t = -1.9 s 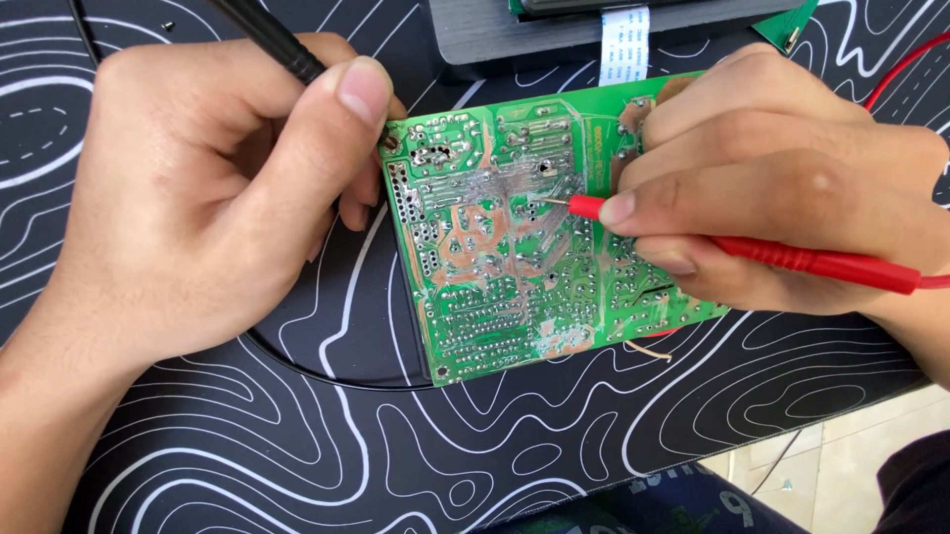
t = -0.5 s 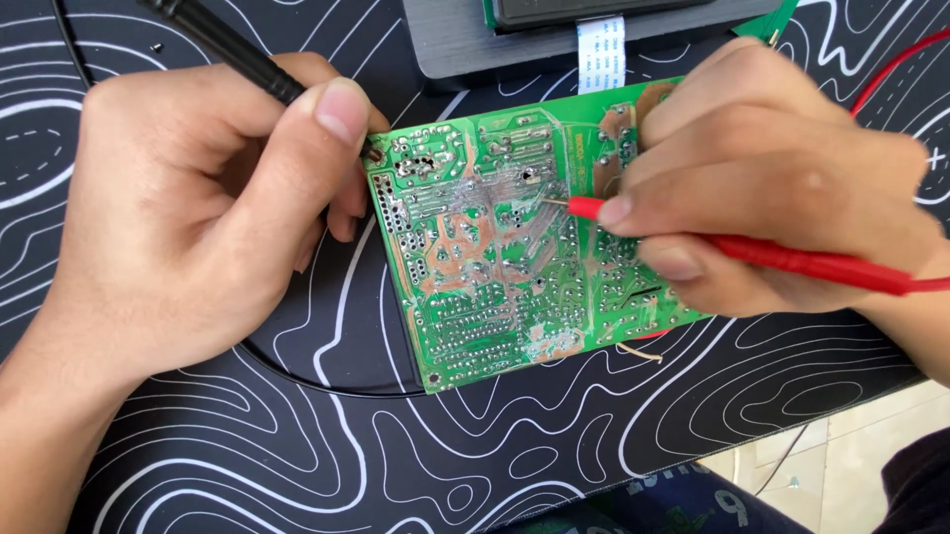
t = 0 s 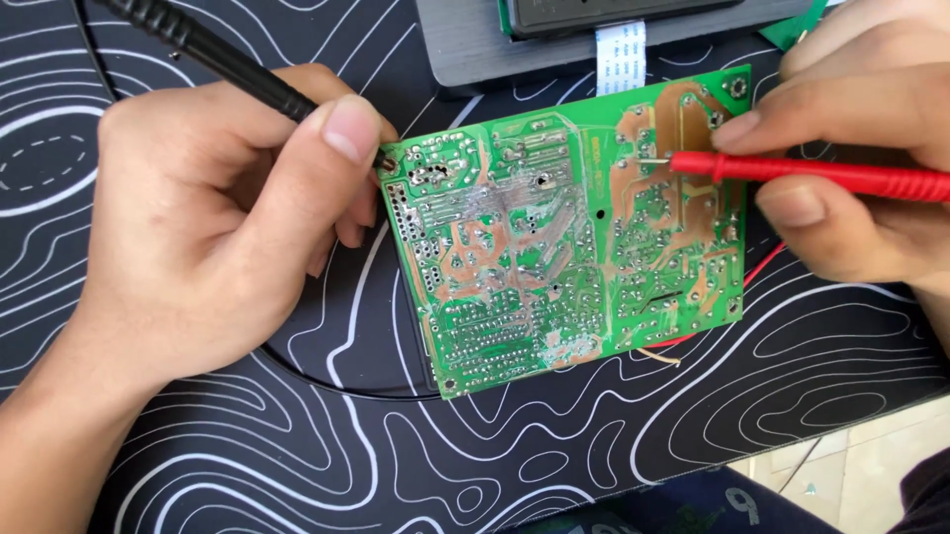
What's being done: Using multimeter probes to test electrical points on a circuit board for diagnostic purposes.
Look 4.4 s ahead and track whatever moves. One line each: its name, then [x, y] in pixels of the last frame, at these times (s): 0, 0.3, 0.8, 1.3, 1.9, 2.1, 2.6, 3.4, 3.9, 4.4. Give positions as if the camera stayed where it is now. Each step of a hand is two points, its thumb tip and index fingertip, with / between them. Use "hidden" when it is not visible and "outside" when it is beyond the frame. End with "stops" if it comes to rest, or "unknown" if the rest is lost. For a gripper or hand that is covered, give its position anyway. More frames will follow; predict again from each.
right hand: [779, 190]/[728, 125] [783, 199]/[746, 134] [745, 215]/[723, 150] [743, 222]/[720, 166] [741, 216]/[724, 160] [751, 212]/[729, 162] [795, 180]/[767, 148] [765, 161]/[753, 101] [755, 141]/[752, 86] [762, 136]/[755, 90]

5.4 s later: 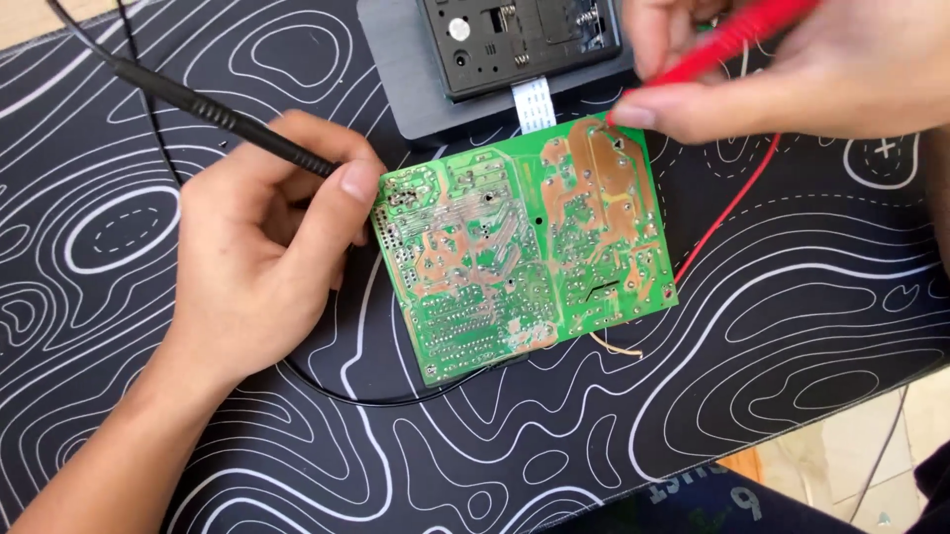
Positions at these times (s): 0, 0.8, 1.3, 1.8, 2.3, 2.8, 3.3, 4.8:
left hand: [365, 166]/[371, 191] [441, 383]/[347, 337] [405, 356]/[452, 330] [432, 348]/[461, 337] [440, 345]/[464, 335] [418, 365]/[463, 331] stops
right hand: [617, 112]/[667, 97] [642, 192]/[625, 145] [665, 221]/[631, 189] [646, 225]/[618, 188] [624, 249]/[614, 223] [625, 246]/[595, 211] [617, 217]/[598, 185] [670, 269]/[637, 237]

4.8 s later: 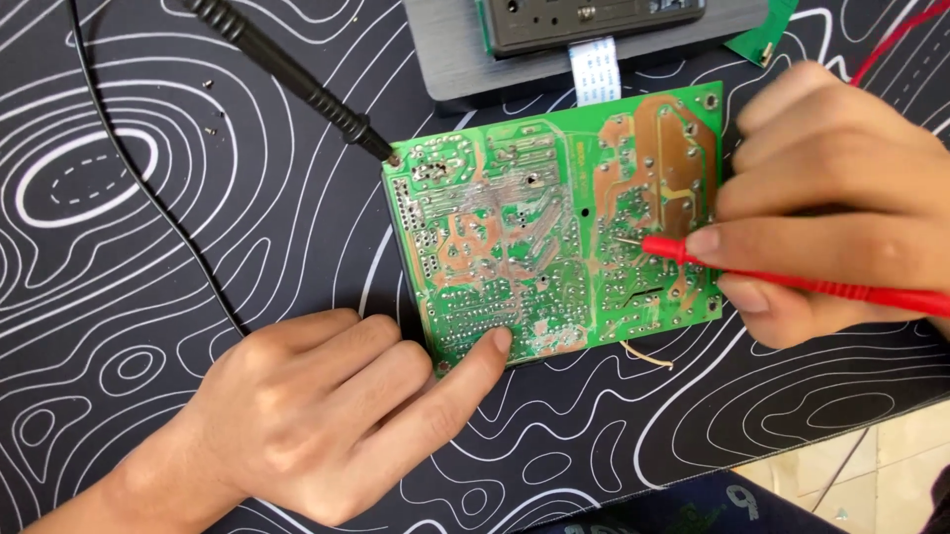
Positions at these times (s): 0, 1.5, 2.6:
right hand: [731, 282]/[698, 242] [753, 156]/[708, 124] [748, 135]/[712, 122]

